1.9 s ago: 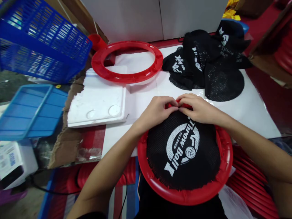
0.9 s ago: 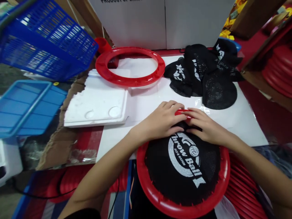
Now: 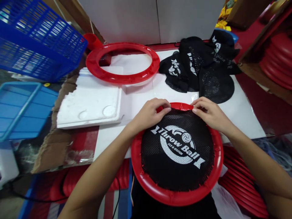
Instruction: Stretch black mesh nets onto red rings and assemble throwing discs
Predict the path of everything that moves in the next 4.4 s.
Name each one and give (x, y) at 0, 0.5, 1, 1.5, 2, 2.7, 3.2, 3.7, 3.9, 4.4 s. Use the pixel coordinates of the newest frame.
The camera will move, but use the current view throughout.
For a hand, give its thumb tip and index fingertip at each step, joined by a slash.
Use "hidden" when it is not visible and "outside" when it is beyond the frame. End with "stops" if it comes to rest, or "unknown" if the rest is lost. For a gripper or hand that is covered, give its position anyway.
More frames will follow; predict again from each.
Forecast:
red ring with black Throw Ball mesh: (177, 154) (179, 154) (179, 154) (179, 154) (179, 151) (179, 147) (170, 135) (173, 135) (174, 132) (176, 131)
smooth red cover ring: hidden hidden hidden hidden hidden hidden hidden outside outside (183, 138)
left hand: (171, 109)/(171, 111) (169, 109)/(168, 114) (171, 109)/(174, 110) (171, 107)/(171, 110) (170, 107)/(170, 110) (176, 125)/(175, 107) (183, 145)/(188, 127) unknown
right hand: (193, 109)/(194, 113) (187, 111)/(185, 112) (183, 106)/(183, 110) (174, 109)/(174, 112) (175, 107)/(175, 110) (179, 105)/(177, 109) outside outside outside (196, 183)/(189, 168)

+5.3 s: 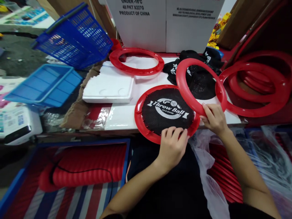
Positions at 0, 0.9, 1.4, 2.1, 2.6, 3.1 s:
red ring with black Throw Ball mesh: (167, 113) (172, 110) (173, 109) (174, 123) (176, 125) (172, 117)
smooth red cover ring: (201, 87) (190, 90) (169, 98) (169, 117) (164, 125) (162, 117)
left hand: (184, 139)/(186, 132) (155, 141)/(153, 135) (184, 129)/(169, 113) (153, 149)/(147, 118) (155, 159)/(149, 125) (148, 141)/(153, 121)
right hand: (200, 117)/(201, 104) (190, 128)/(190, 115) (193, 115)/(184, 101) (221, 130)/(210, 117) (219, 145)/(202, 128) (203, 147)/(189, 132)

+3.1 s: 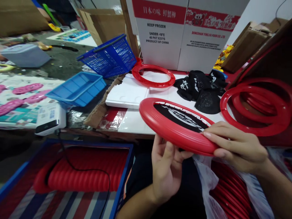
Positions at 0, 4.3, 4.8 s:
red ring with black Throw Ball mesh: (180, 127) (186, 79) (188, 83)
smooth red cover ring: (180, 123) (186, 77) (188, 81)
left hand: (170, 140)/(170, 126) (177, 32)/(171, 57) (158, 49)/(158, 73)
right hand: (213, 153)/(203, 136) (238, 47)/(216, 70) (240, 72)/(221, 86)

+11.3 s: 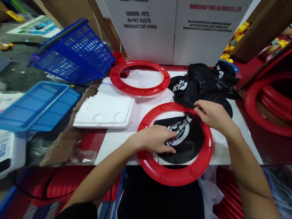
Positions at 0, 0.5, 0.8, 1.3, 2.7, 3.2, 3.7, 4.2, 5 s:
red ribbed plastic ring: (175, 143) (177, 147) (177, 146) (172, 141) (213, 89) stops
red plastic ring with pegs: (140, 78) (140, 78) (140, 78) (140, 78) (158, 137) (187, 148) (171, 158) (172, 152) (169, 152)
black Throw Ball mesh net: (180, 139) (175, 144) (177, 143) (173, 139) (188, 145) (236, 148) (239, 188) (171, 151) (169, 146)
left hand: (174, 151)/(171, 141) (173, 143)/(179, 132) (170, 144)/(185, 137) (171, 149)/(182, 128) (160, 175)/(170, 169) (184, 166)/(188, 150) (180, 156)/(189, 130) (169, 122)/(179, 119) (169, 125)/(170, 121)
right hand: (195, 110)/(193, 108) (190, 149)/(194, 144) (191, 119)/(189, 110) (189, 115)/(192, 111) (208, 157)/(206, 158) (243, 138)/(245, 134) (239, 157)/(247, 156) (193, 149)/(189, 131) (178, 124)/(173, 123)

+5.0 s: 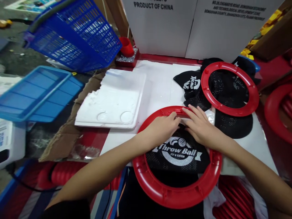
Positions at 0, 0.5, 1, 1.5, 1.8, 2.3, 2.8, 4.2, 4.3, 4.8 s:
red plastic ring with pegs: (177, 156) (176, 155) (177, 155) (177, 155) (177, 155) (179, 151) (182, 152) (186, 135) (188, 134) (185, 173)
black Throw Ball mesh net: (178, 149) (175, 144) (176, 143) (177, 142) (177, 141) (179, 137) (179, 145) (183, 134) (183, 133) (183, 153)
left hand: (178, 126)/(179, 121) (178, 118)/(179, 118) (174, 119)/(183, 117) (173, 117)/(184, 115) (173, 117)/(183, 114) (177, 167)/(184, 161) (176, 173)/(183, 169) (176, 163)/(178, 161) (166, 141)/(167, 137) (169, 135)/(174, 135)
right hand: (189, 126)/(183, 124) (186, 117)/(184, 117) (186, 112)/(186, 116) (187, 111)/(187, 115) (187, 111)/(188, 115) (187, 107)/(188, 109) (189, 179)/(180, 176) (196, 161)/(189, 158) (197, 149)/(193, 143) (181, 175)/(179, 173)

